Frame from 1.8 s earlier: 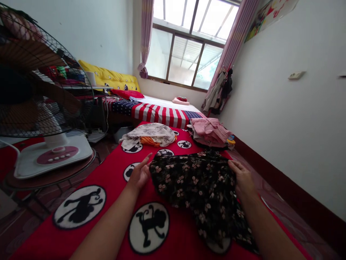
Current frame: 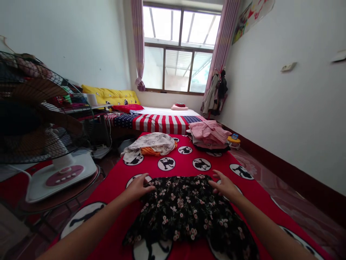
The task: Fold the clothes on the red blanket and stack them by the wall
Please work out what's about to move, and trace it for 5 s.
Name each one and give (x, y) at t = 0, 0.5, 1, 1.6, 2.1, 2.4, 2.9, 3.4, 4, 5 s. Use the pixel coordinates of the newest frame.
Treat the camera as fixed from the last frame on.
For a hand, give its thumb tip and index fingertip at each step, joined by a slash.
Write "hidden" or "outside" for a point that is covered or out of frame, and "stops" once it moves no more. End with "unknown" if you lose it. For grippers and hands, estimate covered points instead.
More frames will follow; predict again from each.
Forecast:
black floral dress: (184, 208) (181, 231) (185, 161) (182, 156) (176, 155) (177, 164) (173, 170) (179, 168) (181, 162) (179, 195)
left hand: (154, 185)/(150, 174) (133, 222)/(137, 219) (158, 165)/(157, 153) (159, 185)/(163, 181) (160, 183)/(159, 170) (150, 181)/(152, 174) (133, 182)/(136, 173) (157, 192)/(158, 191) (171, 178)/(173, 177) (120, 201)/(127, 203)
right hand: (208, 181)/(209, 172) (212, 204)/(215, 204) (203, 167)/(203, 158) (190, 178)/(187, 174) (182, 163)/(181, 163) (160, 180)/(157, 178) (216, 206)/(206, 196) (222, 198)/(214, 195) (184, 187)/(183, 178) (240, 219)/(233, 207)

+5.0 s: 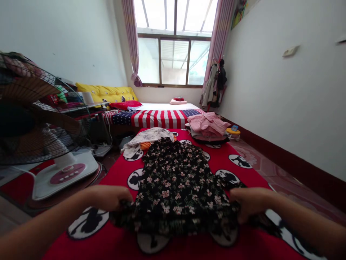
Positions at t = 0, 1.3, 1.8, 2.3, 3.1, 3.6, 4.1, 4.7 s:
black floral dress: (177, 186) (178, 179) (177, 185) (183, 181) (182, 173) (186, 181) (179, 178) (175, 178)
right hand: (237, 205)/(230, 195) (237, 218)/(233, 223) (244, 237)/(235, 241) (214, 155)/(212, 156) (216, 142)/(216, 144) (218, 149)/(219, 149) (183, 162)/(179, 155) (184, 161)/(184, 156)

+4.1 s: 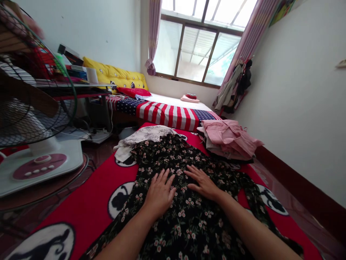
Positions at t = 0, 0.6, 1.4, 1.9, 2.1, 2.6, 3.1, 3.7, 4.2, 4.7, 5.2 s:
black floral dress: (181, 204) (176, 201) (168, 200) (176, 207) (176, 205) (176, 201) (181, 198) (181, 198) (179, 202) (179, 205) (181, 204)
left hand: (175, 188)/(175, 175) (151, 172)/(150, 161) unknown
right hand: (191, 182)/(186, 171) (192, 181)/(192, 173) (193, 180)/(193, 172) (193, 180)/(193, 172) (193, 180)/(193, 173) (193, 180)/(193, 173) (200, 160)/(197, 159) (203, 168)/(198, 166) (195, 176)/(199, 185) (197, 182)/(194, 177) (205, 161)/(204, 160)

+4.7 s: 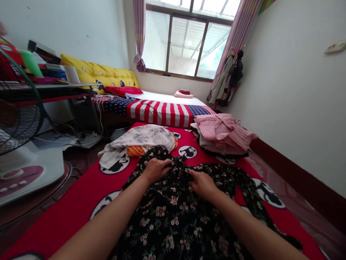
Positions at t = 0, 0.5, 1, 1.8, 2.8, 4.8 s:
black floral dress: (174, 208) (176, 209) (179, 208) (165, 230) (173, 248) (193, 251)
left hand: (171, 168)/(172, 162) (165, 146)/(164, 144) (179, 171)/(180, 160) (116, 212)/(116, 193) outside outside
right hand: (192, 183)/(188, 177) (198, 160)/(197, 158) (192, 169)/(192, 159) (161, 194)/(161, 183) (223, 185)/(221, 176) (211, 154)/(214, 159)

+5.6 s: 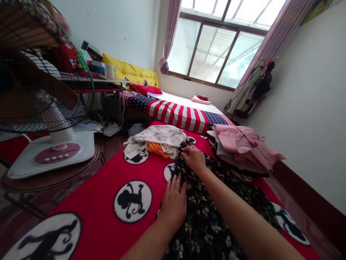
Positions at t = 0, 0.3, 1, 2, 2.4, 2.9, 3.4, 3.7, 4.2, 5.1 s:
black floral dress: (208, 209) (205, 208) (203, 209) (204, 205) (210, 212) (212, 232) (209, 230) (210, 229) (208, 238) (204, 235)
left hand: (186, 195)/(186, 183) (187, 195)/(187, 182) (186, 196)/(187, 183) (188, 196)/(188, 184) (193, 198)/(191, 183) (193, 199)/(190, 184) (193, 199)/(190, 184) (195, 204)/(199, 195) (180, 182)/(176, 170) (180, 182)/(183, 175)
right hand: (183, 153)/(183, 152) (188, 148)/(188, 151) (195, 149)/(194, 151) (187, 145)/(190, 144) (206, 157)/(207, 154) (261, 208)/(260, 209) (295, 199)/(294, 198) (289, 192)/(284, 187) (198, 221)/(191, 223) (220, 197)/(216, 189)

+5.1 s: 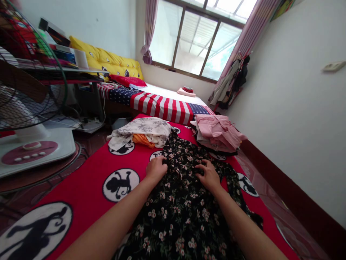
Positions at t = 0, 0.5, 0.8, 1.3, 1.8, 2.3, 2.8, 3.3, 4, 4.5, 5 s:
black floral dress: (185, 202) (183, 203) (184, 202) (188, 203) (195, 199) (193, 203) (188, 199) (187, 198) (185, 198) (184, 196) (188, 203)
left hand: (165, 165)/(167, 160) (163, 151)/(162, 148) (159, 152)/(158, 149) (176, 165)/(173, 160) (206, 176)/(207, 177) (194, 164)/(211, 160) (195, 150)/(192, 151) (198, 139)/(193, 141) (174, 133)/(176, 134) (167, 142)/(167, 140) (182, 155)/(187, 155)
right hand: (198, 173)/(195, 168) (190, 173)/(190, 170) (199, 173)/(199, 173) (207, 164)/(207, 163) (191, 200)/(194, 173) (245, 152)/(237, 150) (226, 157)/(224, 160) (206, 146)/(199, 150) (196, 164)/(195, 158) (213, 152)/(212, 152) (271, 146)/(275, 149)

